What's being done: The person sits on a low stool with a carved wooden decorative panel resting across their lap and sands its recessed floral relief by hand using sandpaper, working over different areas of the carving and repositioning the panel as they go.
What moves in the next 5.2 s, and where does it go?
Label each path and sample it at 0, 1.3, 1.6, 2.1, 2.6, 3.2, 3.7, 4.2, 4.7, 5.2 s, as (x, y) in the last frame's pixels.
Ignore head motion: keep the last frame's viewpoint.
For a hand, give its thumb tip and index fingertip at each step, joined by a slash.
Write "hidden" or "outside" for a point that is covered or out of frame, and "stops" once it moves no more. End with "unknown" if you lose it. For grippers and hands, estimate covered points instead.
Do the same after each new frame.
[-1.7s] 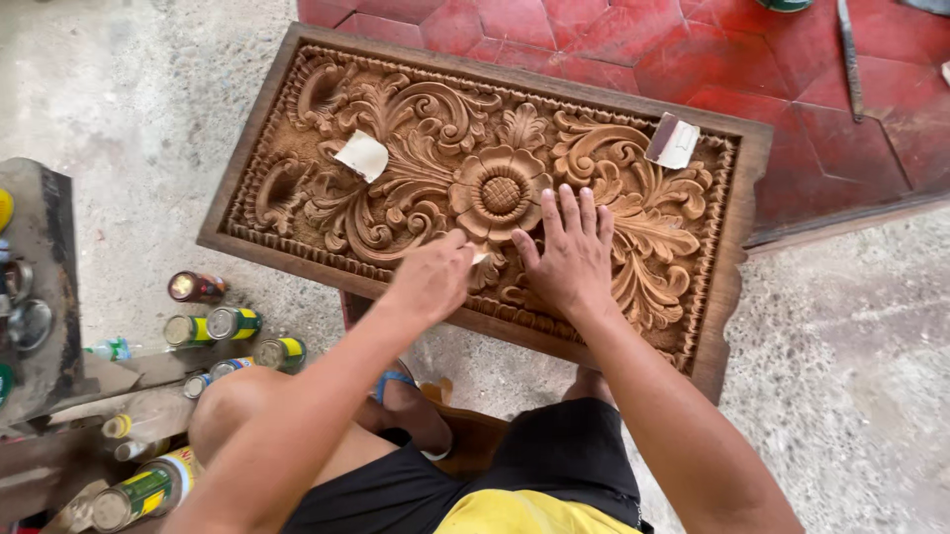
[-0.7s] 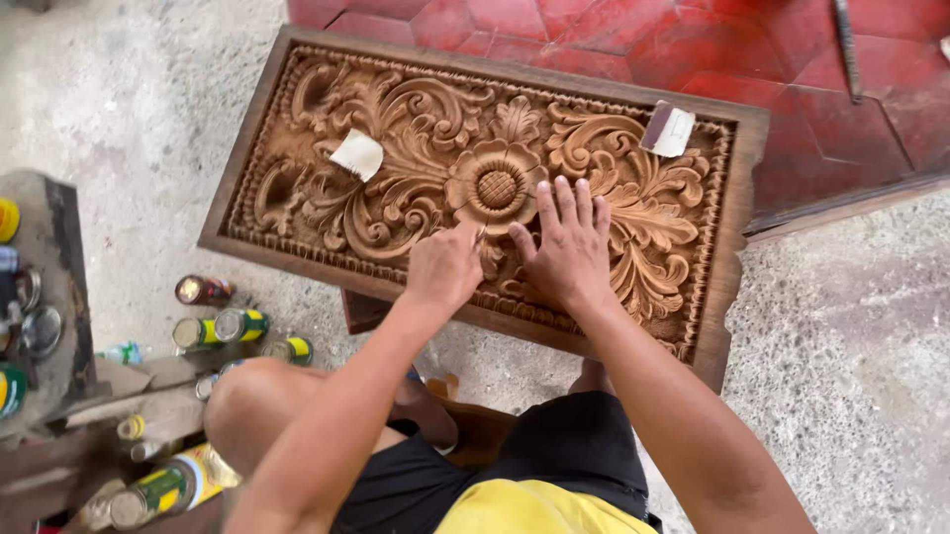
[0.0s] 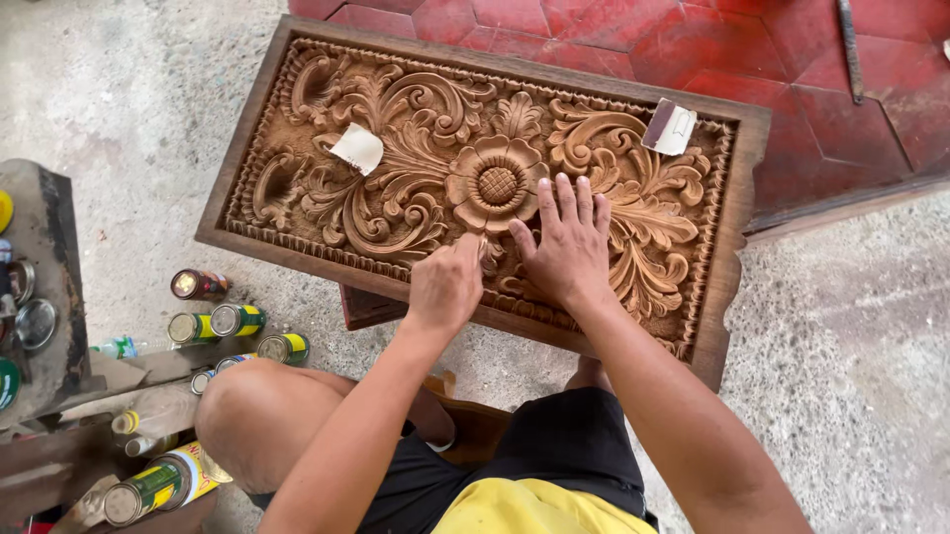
carved wooden panel: (484, 184) (484, 184) (484, 184) (484, 184) (484, 184) (484, 184) (484, 184) (484, 184) (484, 184) (505, 164)
folded maroon sandpaper with white backing: (482, 246) (483, 245) (478, 232) (477, 266) (478, 240) (468, 239) (474, 248) (489, 250) (551, 385) (646, 354)
left hand: (481, 240)/(476, 245) (457, 261)/(458, 261) (461, 252)/(461, 259) (466, 260)/(462, 264) (462, 249)/(460, 263) (471, 258)/(459, 259) (466, 257)/(472, 243) (477, 262)/(477, 254) (502, 344)/(491, 323) (623, 320)/(623, 265)
right hand: (510, 218)/(544, 171) (508, 214)/(545, 164) (505, 214)/(542, 163) (509, 213)/(547, 162) (507, 213)/(543, 163) (506, 213)/(544, 162) (508, 215)/(542, 165) (506, 207)/(539, 158) (548, 378)/(543, 342) (655, 325)/(633, 310)

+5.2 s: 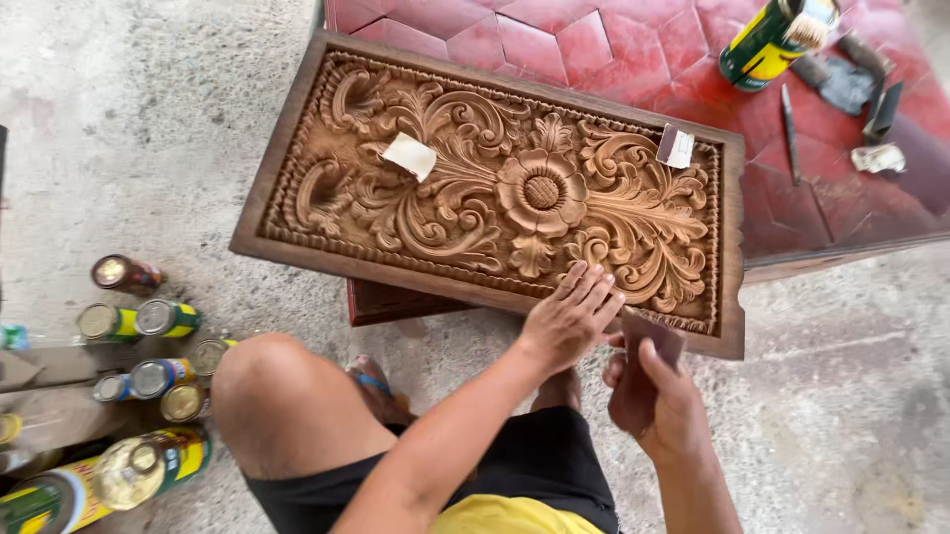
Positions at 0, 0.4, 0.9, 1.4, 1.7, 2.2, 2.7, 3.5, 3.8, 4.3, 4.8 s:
folded maroon sandpaper with white backing: (641, 371) (555, 252) (525, 278) (542, 246) (545, 258) (551, 256) (542, 253) (551, 260) (543, 250) (547, 255) (589, 237)
left hand: (614, 342)/(618, 292) (374, 195)/(356, 177) (334, 192)/(317, 175) (398, 279)/(375, 195) (406, 288)/(391, 196) (421, 319)/(431, 216) (422, 320)/(433, 214) stops
right hand: (653, 344)/(630, 331) (551, 267)/(551, 263) (543, 281)/(537, 270) (546, 261)/(543, 250) (565, 268)/(550, 253) (560, 262)/(551, 256) (568, 261)/(559, 264) (576, 266)/(558, 249) (567, 268)/(559, 264) (554, 261)/(552, 269) (578, 249)/(586, 214)

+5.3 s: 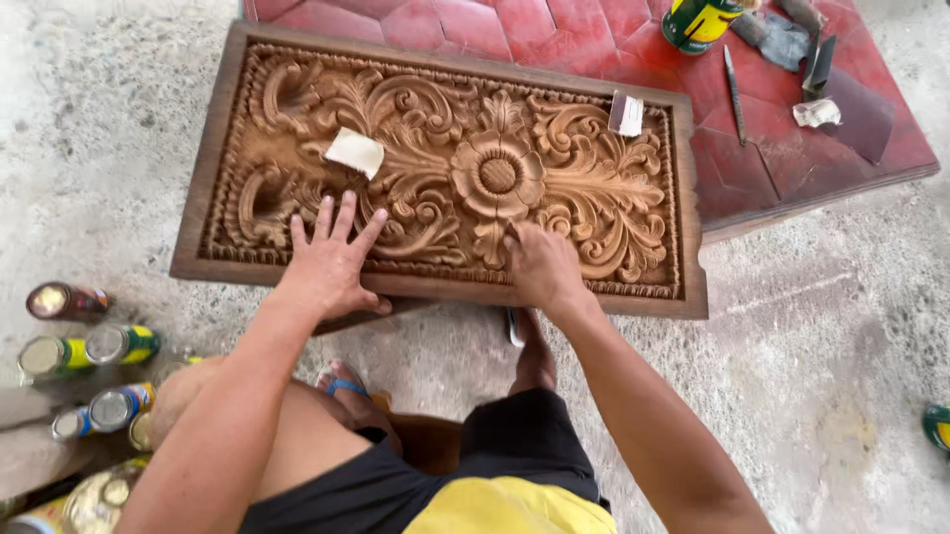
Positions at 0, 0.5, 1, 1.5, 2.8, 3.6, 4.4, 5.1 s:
folded maroon sandpaper with white backing: (511, 233) (511, 222) (504, 224) (539, 215) (496, 236) (500, 226) stops
right hand: (502, 227)/(509, 233) (522, 237)/(536, 237) (509, 225)/(512, 237) (526, 216)/(527, 232) (504, 230)/(501, 224) (490, 218)/(494, 219) (500, 217)/(509, 230) (493, 213)/(503, 224)

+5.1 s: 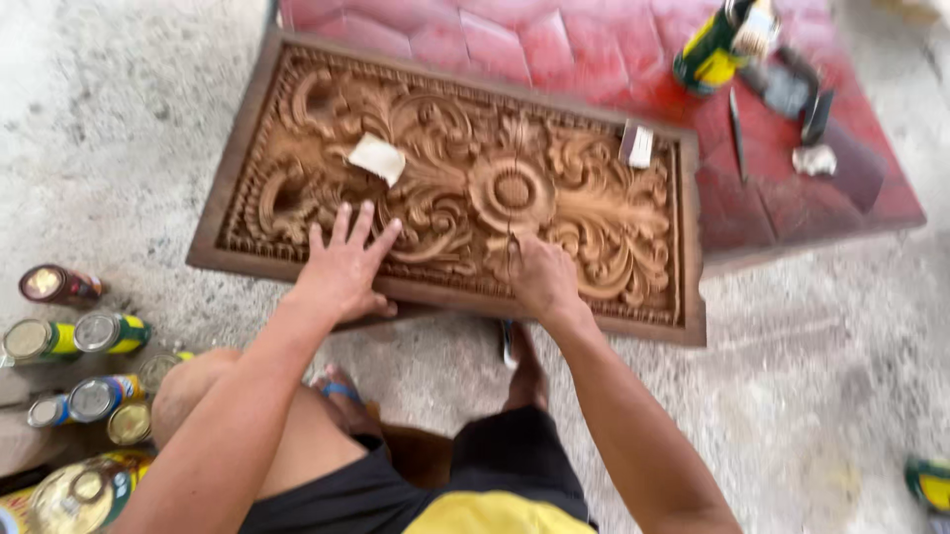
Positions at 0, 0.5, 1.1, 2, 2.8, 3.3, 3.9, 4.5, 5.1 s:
carved wooden panel: (473, 187) (473, 187) (473, 187) (473, 187) (473, 187) (473, 187) (473, 187) (473, 187) (459, 210)
folded maroon sandpaper with white backing: (514, 240) (514, 240) (557, 248) (528, 245) (527, 242) (507, 257) (531, 240) (485, 367) (398, 374)
left hand: (391, 318)/(397, 222) (391, 311)/(397, 216) (401, 323)/(388, 241) (390, 320)/(374, 251) (390, 321)/(374, 252) (401, 318)/(386, 250) (406, 312)/(393, 245) (487, 363)/(477, 342) (408, 356)/(415, 349)
right hand: (505, 231)/(514, 242) (521, 232)/(522, 245) (531, 253)/(528, 267) (534, 261)/(531, 254) (531, 266)/(523, 258) (528, 257)/(525, 252) (511, 271)/(513, 276) (491, 333)/(473, 353) (663, 327)/(645, 352)

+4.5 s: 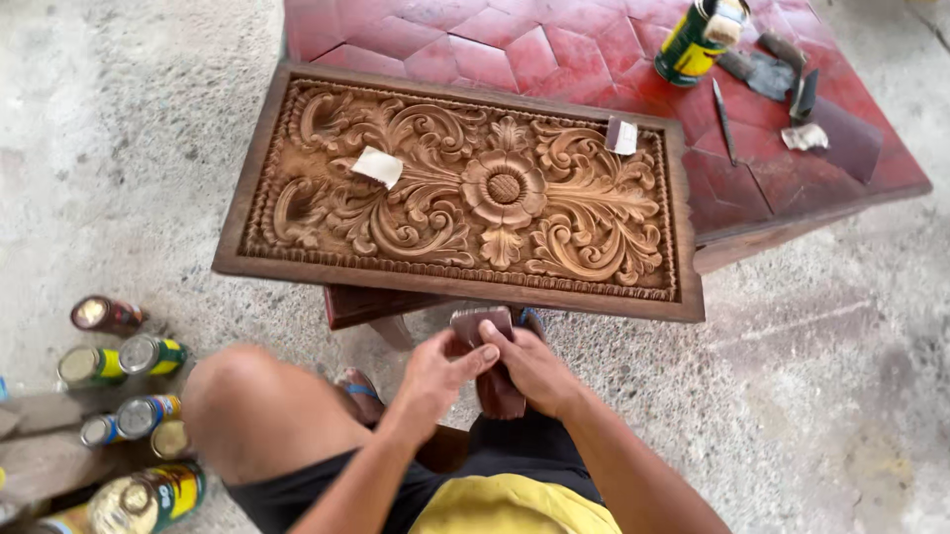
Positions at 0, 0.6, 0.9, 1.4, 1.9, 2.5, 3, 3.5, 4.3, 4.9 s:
carved wooden panel: (472, 188) (461, 218) (452, 210) (451, 207) (450, 207) (450, 208) (450, 207) stops
folded maroon sandpaper with white backing: (491, 356) (410, 367) (365, 333) (456, 288) (442, 275) (456, 282) (457, 272) (453, 289) (460, 281) (524, 356)
left hand: (491, 349)/(483, 333) (418, 349)/(425, 344) (395, 331)/(379, 315) (445, 281)/(440, 274) (441, 288)/(437, 283) (451, 291)/(448, 287) (447, 276)/(441, 283) (442, 293)/(440, 287) (442, 283)/(436, 284) (425, 289)/(413, 273)
right hand: (495, 325)/(481, 346) (668, 313)/(655, 341) (638, 347)/(615, 358) (630, 345)/(612, 356) (625, 347)/(605, 354) (630, 346)/(608, 347) (637, 344)/(616, 345) (637, 345)/(616, 346) (638, 342)/(628, 340) (508, 365)/(489, 341)

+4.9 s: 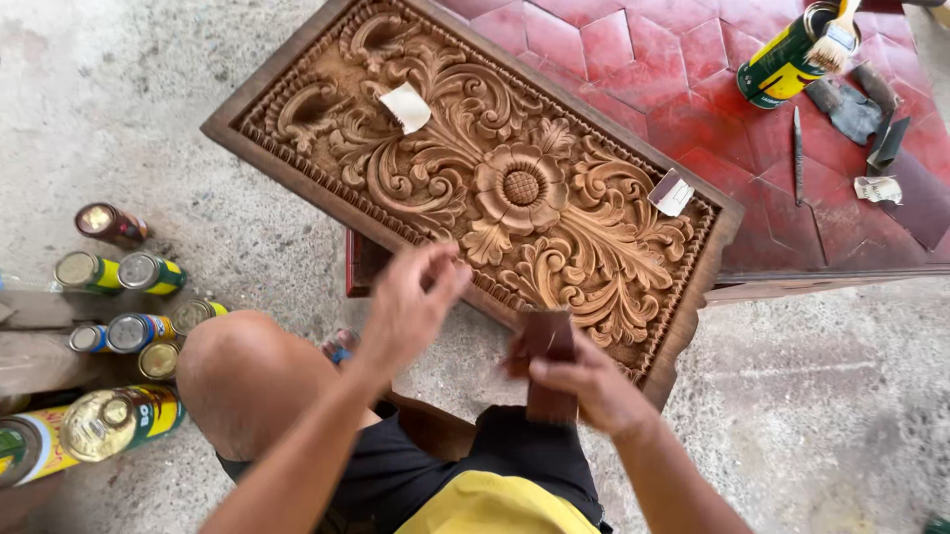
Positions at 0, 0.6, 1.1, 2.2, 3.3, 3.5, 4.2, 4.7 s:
folded maroon sandpaper with white backing: (549, 363) (521, 253) (483, 268) (492, 258) (510, 246) (500, 267) (494, 247) (502, 255)
left hand: (459, 273)/(447, 253) (448, 291)/(435, 233) (447, 290)/(435, 240) (447, 292)/(442, 245) stops
right hand: (531, 370)/(514, 339) (520, 280)/(521, 265) (507, 276)/(499, 272) (509, 270)/(503, 263) (497, 265)/(497, 257) (499, 267)/(500, 277) (499, 254)/(495, 247) (501, 266)/(492, 261)

